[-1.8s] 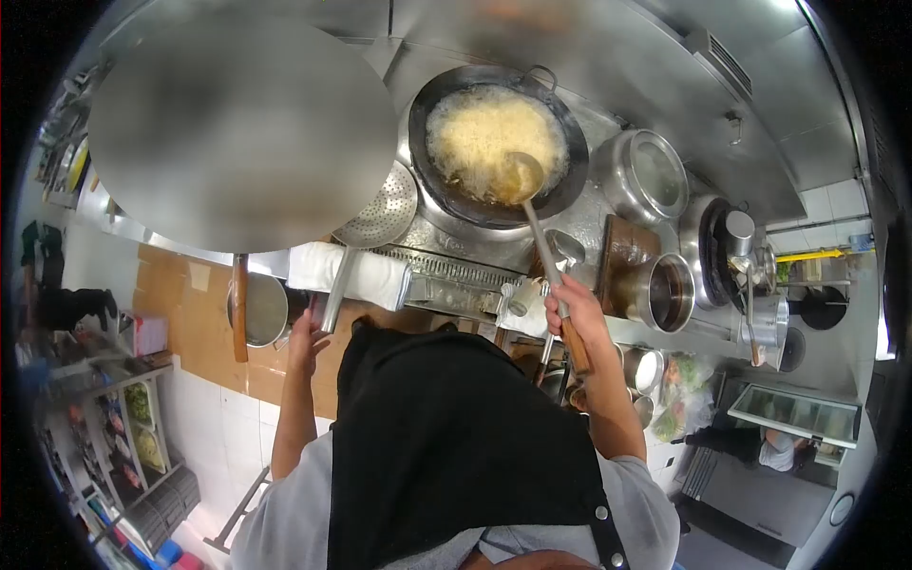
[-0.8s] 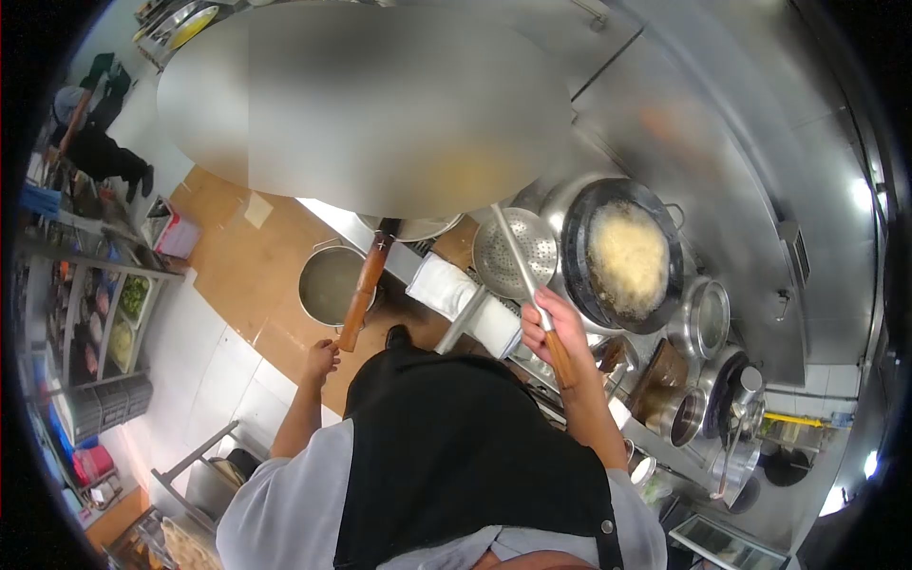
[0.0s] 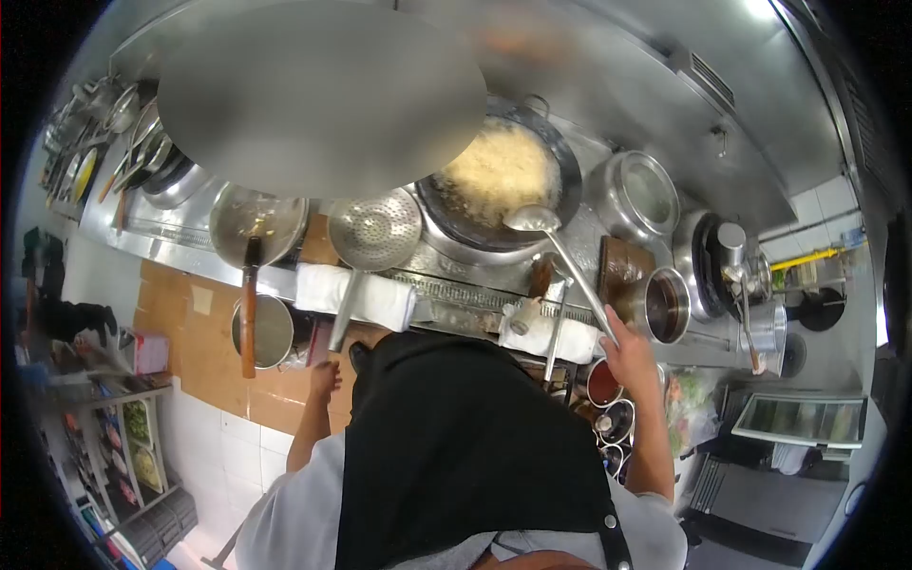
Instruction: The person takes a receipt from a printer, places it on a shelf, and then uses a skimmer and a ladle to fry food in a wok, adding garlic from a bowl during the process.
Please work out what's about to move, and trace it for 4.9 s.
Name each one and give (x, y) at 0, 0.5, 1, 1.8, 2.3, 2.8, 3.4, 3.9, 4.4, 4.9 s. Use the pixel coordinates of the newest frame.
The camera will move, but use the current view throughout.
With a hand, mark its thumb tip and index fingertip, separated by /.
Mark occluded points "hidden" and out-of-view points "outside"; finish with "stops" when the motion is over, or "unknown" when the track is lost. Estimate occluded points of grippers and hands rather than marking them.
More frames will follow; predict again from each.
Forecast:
long steel ladle with wooden grip: (573, 269) (552, 230) (528, 188) (532, 229) (555, 234) (536, 269) (522, 204) (559, 229) (522, 259) (467, 247)
batch of peeled garlic cloves: (502, 168) (510, 161) (493, 154) (497, 159) (494, 168) (491, 167) (493, 161) (491, 175) (489, 167) (461, 171)
left hand: (337, 362)/(338, 367) (350, 414)/(347, 415) (337, 393)/(335, 403) (517, 217)/(508, 213) (481, 246)/(474, 240) (420, 342)/(421, 331) (328, 420)/(326, 419) (350, 393)/(347, 393) (331, 402)/(329, 403) (287, 380)/(290, 384)
right hand: (603, 343)/(610, 307) (573, 280)/(576, 252) (542, 233)/(548, 204) (543, 289)/(554, 261) (573, 308)/(581, 281) (553, 339)/(562, 306) (530, 250)/(540, 224) (555, 260)/(553, 251) (535, 285)/(530, 282) (489, 284)/(477, 273)

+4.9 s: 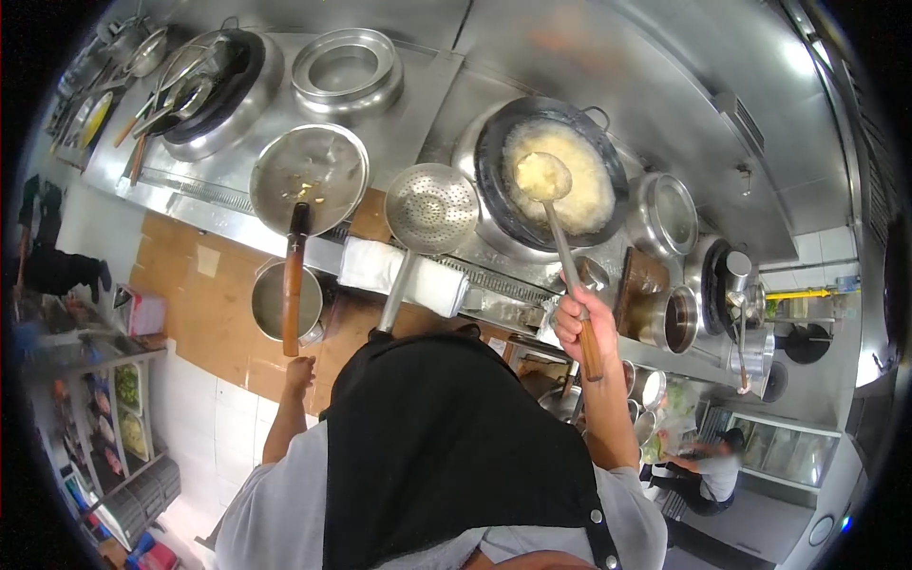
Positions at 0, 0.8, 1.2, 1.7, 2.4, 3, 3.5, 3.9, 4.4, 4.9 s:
long steel ladle with wooden grip: (563, 252) (393, 192) (608, 269) (575, 262) (514, 228) (392, 189) (603, 273) (569, 250) (533, 222) (368, 199)
batch of peeled garlic cloves: (543, 175) (299, 183) stops
left hand: (315, 357)/(315, 361) (272, 317)/(296, 316) (327, 356)/(327, 362) (345, 335)/(344, 341) (323, 386)/(325, 390) (318, 405)/(321, 409) (346, 347)/(347, 351) (356, 336)/(355, 339) (321, 355)/(329, 361) (277, 306)/(289, 295)
right hand: (580, 289)/(568, 277) (409, 244)/(418, 205) (591, 307)/(603, 286) (587, 287)/(583, 289) (549, 271)/(535, 263) (412, 237)/(415, 202) (596, 315)/(602, 295) (586, 283)/(582, 282) (566, 265)/(556, 259) (388, 237)/(384, 223)

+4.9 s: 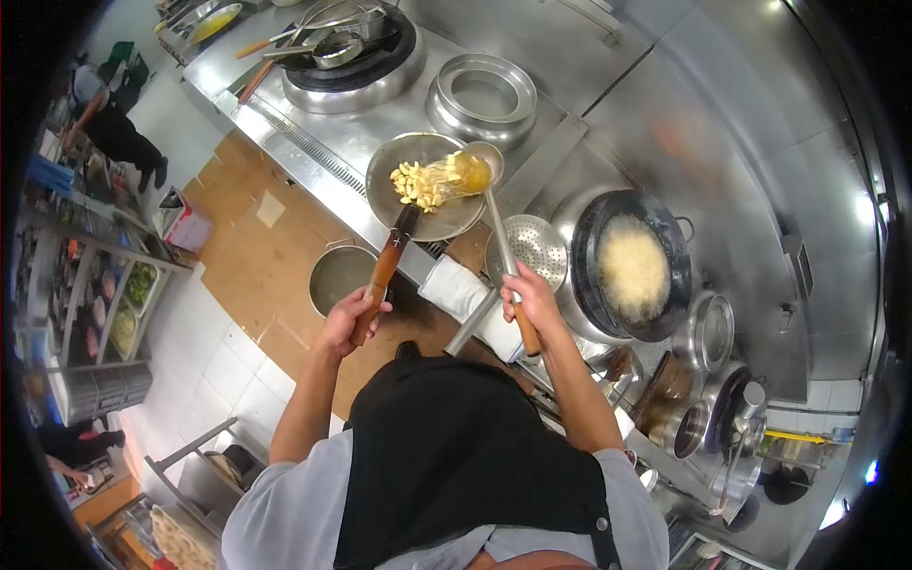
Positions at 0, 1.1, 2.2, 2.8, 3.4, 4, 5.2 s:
long steel ladle with wooden grip: (500, 235) (663, 342) (635, 330) (507, 237) (651, 361) (637, 326) (634, 306)
mesh skimmer with wooden handle: (409, 215) (614, 241) (416, 217) (410, 216) (406, 214) (408, 214) (522, 218)
batch of peeled garlic cloves: (422, 184) (641, 266) (626, 251) (438, 184) (412, 185) (412, 184) (522, 171)
left hand: (370, 294)/(381, 288) (579, 341)/(584, 322) (403, 310)/(404, 311) (390, 306)/(391, 308) (382, 298)/(385, 304) (360, 331)/(360, 337) (487, 336)/(490, 327)
right hand: (507, 277)/(503, 262) (646, 375)/(659, 359) (644, 374)/(631, 361) (511, 282)/(507, 262) (635, 388)/(634, 387) (643, 371)/(630, 355) (603, 358)/(622, 338)

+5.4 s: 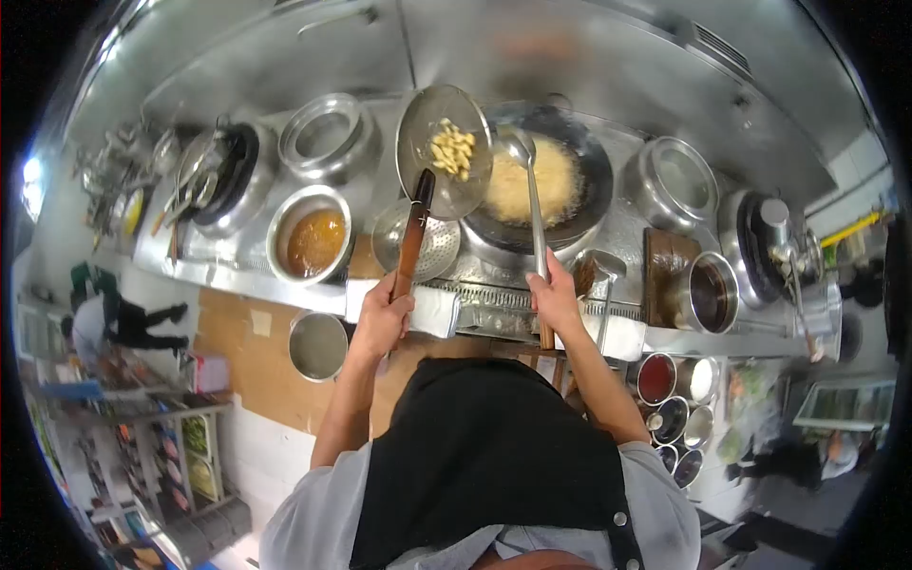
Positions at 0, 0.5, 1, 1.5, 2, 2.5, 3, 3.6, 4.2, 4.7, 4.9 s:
long steel ladle with wooden grip: (537, 224) (581, 230) (602, 228) (754, 326) (643, 295) (558, 223) (531, 192) (560, 252) (582, 260) (546, 190) (531, 202)
mesh skimmer with wooden handle: (426, 184) (472, 163) (526, 145) (707, 290) (710, 318) stops
long steel wok spatula: (603, 329) (603, 329) (603, 329) (603, 329) (603, 329) (603, 329) (603, 329) (603, 329) (583, 353) (498, 413) (413, 453)
batch of peeled garlic cloves: (452, 148) (532, 179) (532, 179) (532, 179) (532, 179) (522, 167) (523, 163) (522, 184) (522, 175) (520, 165) (518, 177)
left hand: (411, 301)/(415, 287) (472, 295)/(469, 274) (520, 281)/(523, 275) (657, 356)/(659, 351) (628, 377)/(630, 370) (375, 412)/(375, 416) (367, 382)/(367, 384) (505, 378)/(510, 368) (581, 393)/(574, 397) (448, 468)/(458, 459) (368, 502)/(378, 492)
right hand: (532, 276)/(544, 244) (568, 289)/(583, 261) (596, 277)/(611, 251) (722, 367)/(732, 348) (658, 374)/(667, 336) (575, 281)/(578, 248) (537, 239)/(548, 211) (574, 301)/(583, 266) (604, 303)/(600, 268) (562, 219)/(561, 203) (548, 232)/(545, 215)

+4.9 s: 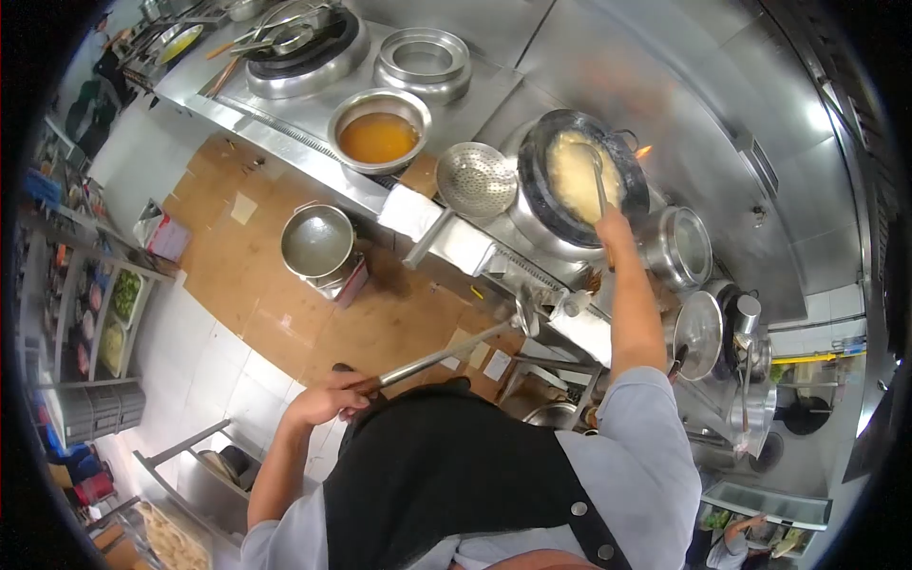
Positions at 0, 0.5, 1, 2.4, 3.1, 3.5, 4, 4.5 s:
long steel ladle with wooden grip: (600, 192) (584, 227) (583, 225) (564, 167) (577, 224) (596, 219) (610, 187) (603, 227)
long steel wok spatula: (437, 358) (277, 197) (242, 132) (209, 34) (239, 41) stops
left hand: (364, 402)/(374, 395) (222, 318)/(227, 314) (226, 213)/(226, 212) (197, 50)/(197, 56) (222, 120)/(208, 111) (294, 318)/(289, 312) (319, 330)/(316, 329) (356, 261)/(355, 264)
right hand: (605, 220)/(605, 208) (584, 260)/(589, 246) (582, 269)/(596, 249) (547, 196)/(559, 197) (574, 274)/(594, 249) (593, 257)/(603, 242) (601, 214)/(611, 203) (596, 236)/(594, 236)

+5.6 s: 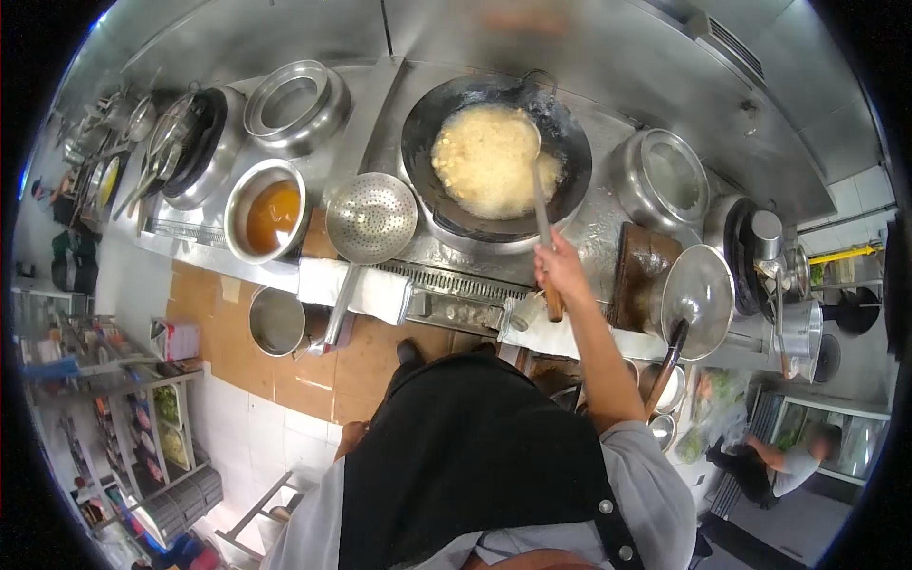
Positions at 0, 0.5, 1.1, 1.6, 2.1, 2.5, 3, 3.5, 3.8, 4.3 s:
long steel ladle with wooden grip: (542, 214) (489, 239) (525, 271) (527, 185) (510, 187) (510, 241) (524, 286) (516, 236) (525, 196) (544, 224)
batch of peeled garlic cloves: (490, 160) (474, 163) (491, 154) (490, 146) (496, 159) (488, 163) (471, 164) (494, 154) (496, 145) (493, 163)
left hand: (373, 424)/(372, 418) (333, 349)/(333, 347) (338, 356)/(339, 358) (343, 370)/(343, 367) (350, 371)/(351, 372) (336, 358)/(337, 361) (332, 360)/(334, 364) (332, 364)/(334, 367) (335, 388)/(336, 389) (367, 408)/(364, 407)
right hand: (536, 246)/(541, 227) (493, 295)/(499, 260) (544, 347)/(555, 306) (544, 251)/(551, 216) (522, 246)/(533, 212) (516, 291)/(528, 253) (536, 371)/(557, 328) (528, 300)/(540, 263) (540, 252)/(546, 219) (531, 261)/(540, 241)

